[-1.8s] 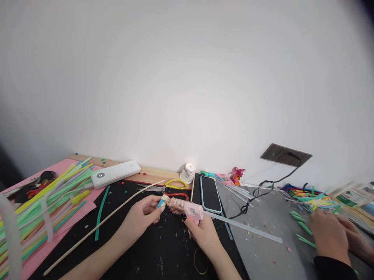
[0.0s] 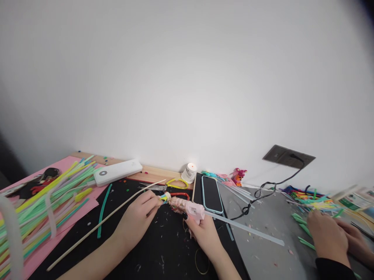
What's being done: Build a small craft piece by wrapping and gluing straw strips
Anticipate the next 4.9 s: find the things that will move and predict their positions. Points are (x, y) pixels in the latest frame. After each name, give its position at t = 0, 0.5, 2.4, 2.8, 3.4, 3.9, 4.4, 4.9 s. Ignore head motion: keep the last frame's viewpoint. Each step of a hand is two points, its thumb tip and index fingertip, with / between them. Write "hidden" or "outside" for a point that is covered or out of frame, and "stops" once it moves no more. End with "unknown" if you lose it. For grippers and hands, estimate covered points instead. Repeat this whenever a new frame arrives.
left hand: (159, 203)/(161, 210) (158, 206)/(163, 212) (164, 203)/(163, 202) (162, 200)/(160, 201) (157, 194)/(156, 198) (161, 197)/(160, 198) (160, 203)/(165, 204) (159, 208)/(166, 207)

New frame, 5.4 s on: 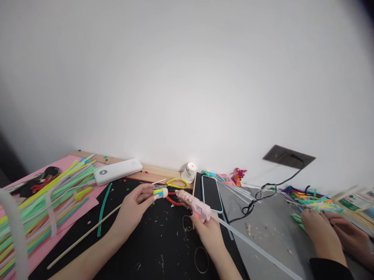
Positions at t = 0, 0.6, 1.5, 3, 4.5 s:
pink hot glue gun: (217, 214) (238, 219) (244, 222) stops
small multicolored craft piece with cream base: (161, 194) (160, 190) (142, 171) (164, 205) (168, 202)
long cream pipe cleaner strip: (108, 216) (108, 216) (150, 185) (161, 230) (193, 255)
left hand: (159, 196)/(156, 189) (154, 192)/(155, 186) (134, 180)/(134, 174) (159, 202)/(161, 197) (167, 206)/(163, 200)

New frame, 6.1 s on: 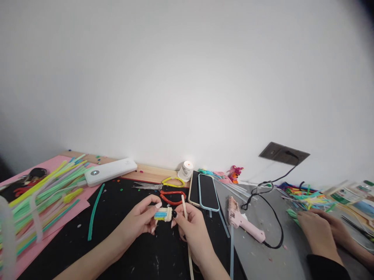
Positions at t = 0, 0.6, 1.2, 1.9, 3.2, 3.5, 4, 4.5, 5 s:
small multicolored craft piece with cream base: (164, 214) (163, 211) (166, 227) (166, 237) (158, 216) (159, 225) (161, 226) (167, 216) (165, 220)
long cream pipe cleaner strip: (190, 257) (192, 257) (187, 236) (175, 216) (237, 207) (216, 200) (229, 207) (207, 203) (211, 202)
left hand: (163, 202)/(161, 207) (161, 203)/(161, 208) (167, 212)/(168, 219) (168, 219)/(169, 227) (160, 202)/(159, 208) (165, 209)/(161, 219) (165, 210)/(162, 219) (163, 208)/(164, 212) (168, 227)/(162, 218)
right hand: (174, 213)/(174, 215) (183, 202)/(177, 209) (205, 194)/(203, 195) (168, 215)/(170, 226) (185, 203)/(185, 214) (181, 207)/(183, 217) (171, 217)/(176, 224) (177, 213)/(180, 223) (179, 217)/(179, 226)

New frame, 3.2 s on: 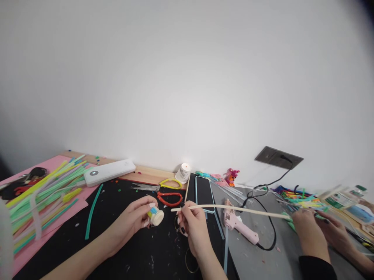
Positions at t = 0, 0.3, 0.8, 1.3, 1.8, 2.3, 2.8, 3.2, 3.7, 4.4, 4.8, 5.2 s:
small multicolored craft piece with cream base: (155, 215) (156, 225) (158, 226) (164, 217) (162, 219) (161, 220) (160, 221) (159, 227) (159, 232) stops
long cream pipe cleaner strip: (231, 208) (211, 201) (224, 208) (202, 204) (207, 203) (208, 205) (211, 204) (222, 202) (229, 209) (236, 217) (241, 222) (229, 202)
left hand: (157, 203)/(156, 208) (162, 209)/(158, 219) (162, 211)/(158, 219) (161, 208)/(161, 212) (164, 226)/(159, 218) (164, 226)/(158, 219) (164, 227)/(159, 217) (161, 231)/(157, 221) (157, 237)/(158, 226) (159, 236)/(158, 225) stops
right hand: (181, 204)/(181, 215) (178, 208)/(179, 218) (168, 217)/(172, 224) (174, 213)/(176, 223) (175, 217)/(175, 226) (173, 219)/(173, 230) (170, 218)/(172, 232) (171, 218)/(174, 227) (167, 225)/(172, 232) (166, 221)/(170, 226) (165, 222)/(169, 225) (164, 224)/(169, 225)

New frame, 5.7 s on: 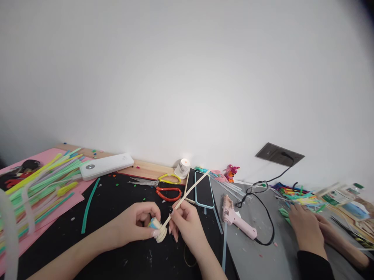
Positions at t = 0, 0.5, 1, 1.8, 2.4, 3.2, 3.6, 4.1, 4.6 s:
small multicolored craft piece with cream base: (158, 229) (158, 228) (160, 227) (159, 224) (159, 223) (161, 215) (162, 211) stops
long cream pipe cleaner strip: (186, 195) (182, 192) (185, 190) (194, 191) (194, 192) (183, 185) (179, 182) stops
left hand: (159, 233)/(157, 225) (161, 231)/(157, 223) (161, 227)/(160, 221) (160, 231)/(160, 219) (160, 230)/(159, 220) (160, 210)/(161, 211) (156, 197)/(161, 201) (153, 198)/(150, 208) (146, 188)/(141, 205)
right hand: (169, 208)/(173, 213) (170, 208)/(182, 202) (166, 209)/(170, 212) (166, 208)/(171, 212) (167, 209)/(171, 213) (165, 211)/(169, 209) (165, 213)/(169, 209) stops

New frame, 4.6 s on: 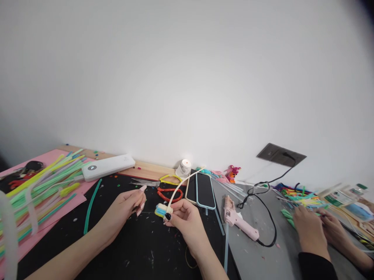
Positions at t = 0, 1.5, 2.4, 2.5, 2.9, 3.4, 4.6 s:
left hand: (148, 189)/(142, 206) (145, 186)/(148, 184) (147, 190)/(152, 185) (148, 190)/(152, 187) (147, 188)/(138, 205) (150, 192)/(150, 188) (161, 218)/(157, 213)

